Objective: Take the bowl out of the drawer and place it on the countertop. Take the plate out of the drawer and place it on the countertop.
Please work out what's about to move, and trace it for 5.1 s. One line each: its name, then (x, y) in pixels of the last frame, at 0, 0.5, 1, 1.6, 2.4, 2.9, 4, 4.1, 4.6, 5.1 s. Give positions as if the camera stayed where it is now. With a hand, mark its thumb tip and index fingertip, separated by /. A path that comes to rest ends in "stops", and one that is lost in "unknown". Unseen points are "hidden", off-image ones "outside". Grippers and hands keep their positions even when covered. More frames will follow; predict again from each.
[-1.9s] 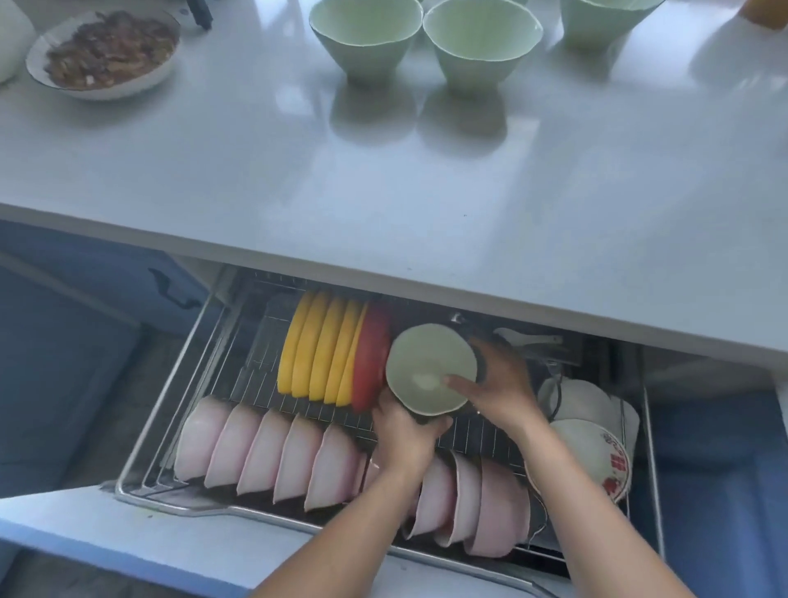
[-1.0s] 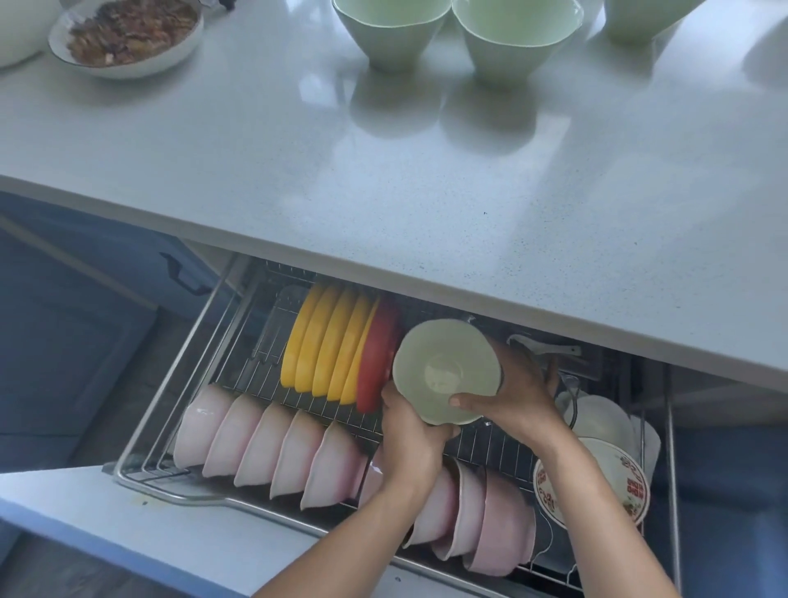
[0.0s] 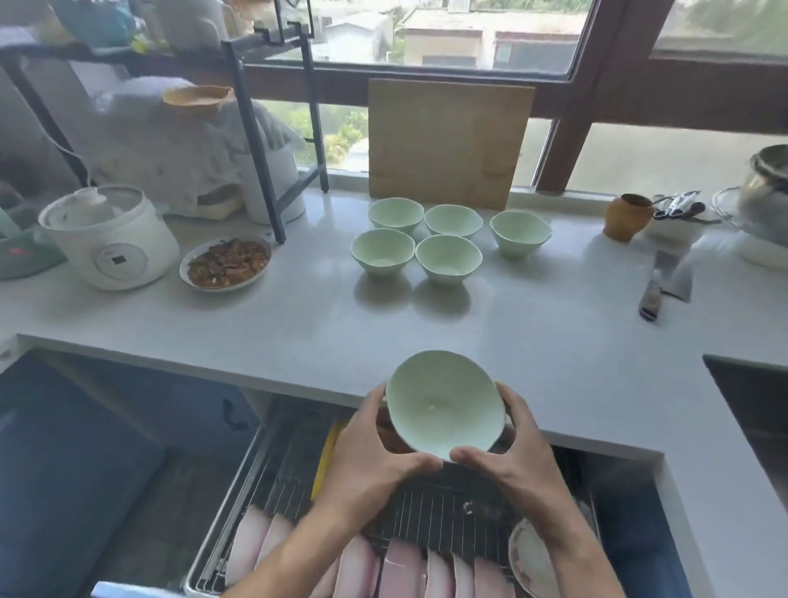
pale green bowl: (446, 404) (548, 293) (524, 273) (517, 266) stops
red plate: (384, 455) (384, 455) (384, 455) (384, 455) (384, 455) (384, 455) (397, 469) (404, 473) (399, 483) (353, 384)
left hand: (442, 466)/(407, 387) (545, 329)/(518, 276) (528, 298)/(499, 273) (511, 292)/(494, 262) (412, 385)/(407, 366) (367, 510)/(350, 494) (412, 508)/(406, 504) (419, 515)/(410, 504) (413, 547)/(375, 501) (356, 463)/(297, 379)
right hand: (451, 461)/(486, 380) (550, 323)/(577, 281) (528, 298)/(547, 265) (520, 285)/(541, 253) (433, 384)/(445, 361) (370, 511)/(388, 481) (408, 482)/(414, 434) (419, 490)/(428, 442) (413, 520)/(443, 461) (371, 436)/(408, 381)

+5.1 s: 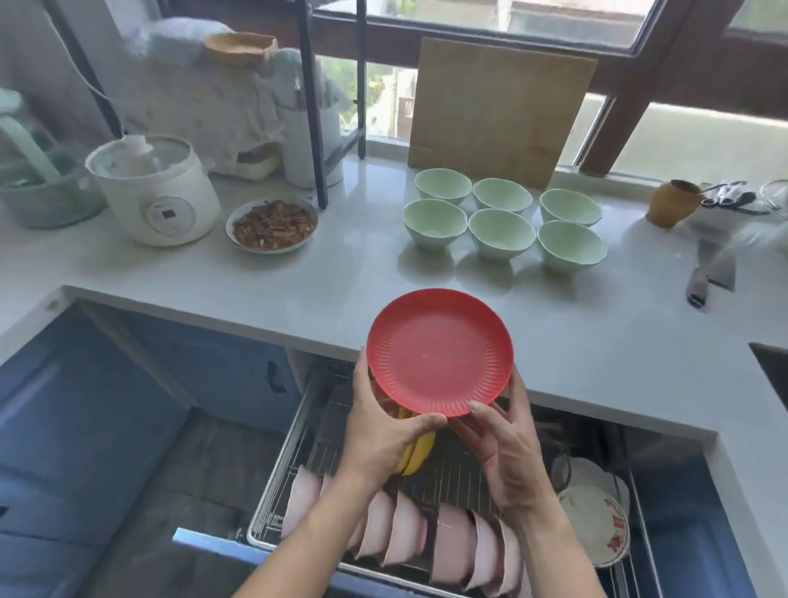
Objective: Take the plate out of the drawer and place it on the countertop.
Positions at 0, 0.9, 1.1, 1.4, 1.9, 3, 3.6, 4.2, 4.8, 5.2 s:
red plate: (440, 351) (422, 286) stops
yellow printed plate: (375, 422) (375, 422) (375, 422) (375, 422) (375, 422) (373, 417) (352, 421) (371, 397) (541, 331) (518, 312)
left hand: (449, 426)/(380, 343) (424, 325)/(377, 278) (423, 323)/(376, 280) (416, 339)/(368, 292) (373, 434)/(338, 433) (383, 427)/(386, 447) (376, 449)/(347, 441) (393, 470)/(323, 407) (576, 386)/(508, 317) (550, 346)/(488, 296)
right hand: (464, 402)/(496, 351) (436, 314)/(458, 286) (437, 315)/(457, 288) (444, 328)/(465, 310) (373, 421)/(392, 398) (374, 417)/(385, 379) (369, 435)/(374, 384) (384, 442)/(422, 373) (565, 360)/(606, 320) (541, 334)/(566, 303)

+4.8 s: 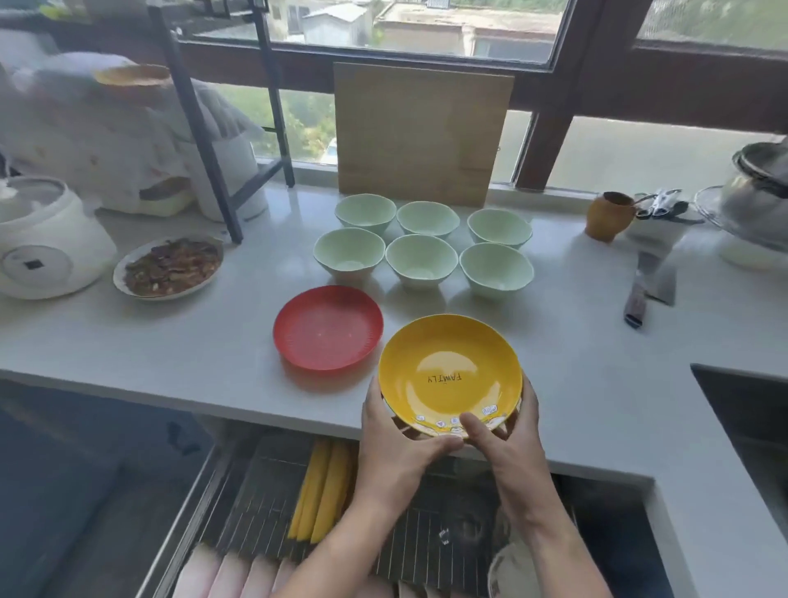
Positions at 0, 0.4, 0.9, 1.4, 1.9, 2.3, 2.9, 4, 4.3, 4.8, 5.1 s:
yellow printed plate: (449, 375) (442, 346) (436, 342) (428, 339) stops
yellow printed plate: (308, 488) (308, 488) (308, 488) (308, 488) (295, 485) (309, 482) (317, 479) (268, 492) (224, 508) (328, 439) (505, 412)
left hand: (471, 448)/(400, 365) (461, 391)/(396, 335) (453, 391)/(393, 335) (412, 420)/(377, 394) (280, 510)/(249, 528) (274, 490)/(284, 534) (295, 488)/(312, 509) (287, 536)/(239, 517) (222, 582)/(150, 544) (325, 573)/(251, 453) (529, 521)/(435, 389)
right hand: (455, 418)/(508, 363) (451, 378)/(484, 338) (444, 380)/(474, 338) (438, 378)/(464, 363) (274, 508)/(295, 469) (263, 481)/(301, 441) (276, 479)/(311, 440) (236, 507)/(265, 437) (194, 540)/(251, 447) (294, 494)/(391, 402) (517, 453)/(592, 399)

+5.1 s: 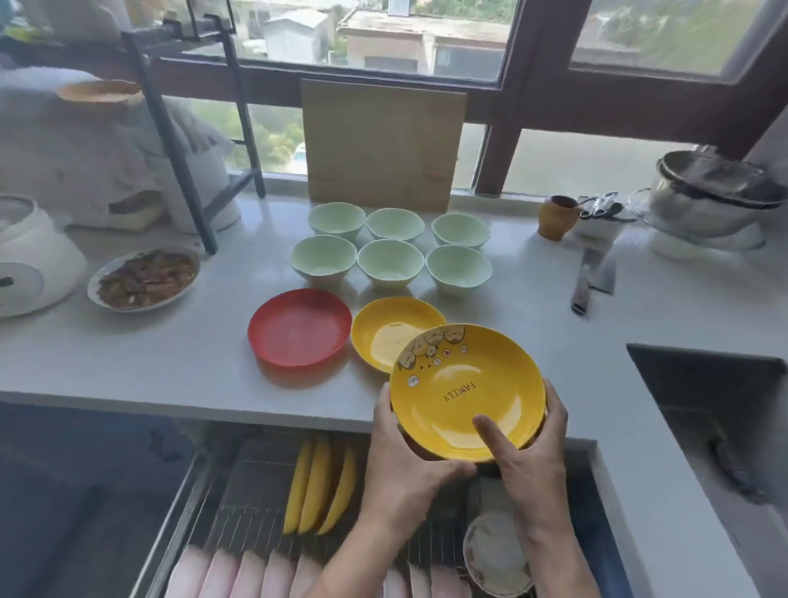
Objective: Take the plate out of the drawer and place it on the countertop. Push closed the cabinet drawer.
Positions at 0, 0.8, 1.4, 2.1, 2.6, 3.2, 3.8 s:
yellow printed plate: (467, 392) (518, 354) (508, 348) stops
blue drawer with wire dish rack: (394, 524) (394, 524) (394, 524) (394, 524) (394, 524) (394, 524) (379, 511)
left hand: (485, 474)/(405, 375) (537, 400)/(481, 339) (526, 392)/(472, 335) (490, 464)/(444, 412) outside outside outside
right hand: (474, 421)/(535, 374) (532, 377)/(566, 348) (520, 371)/(555, 343) (514, 444)/(543, 408) outside outside outside

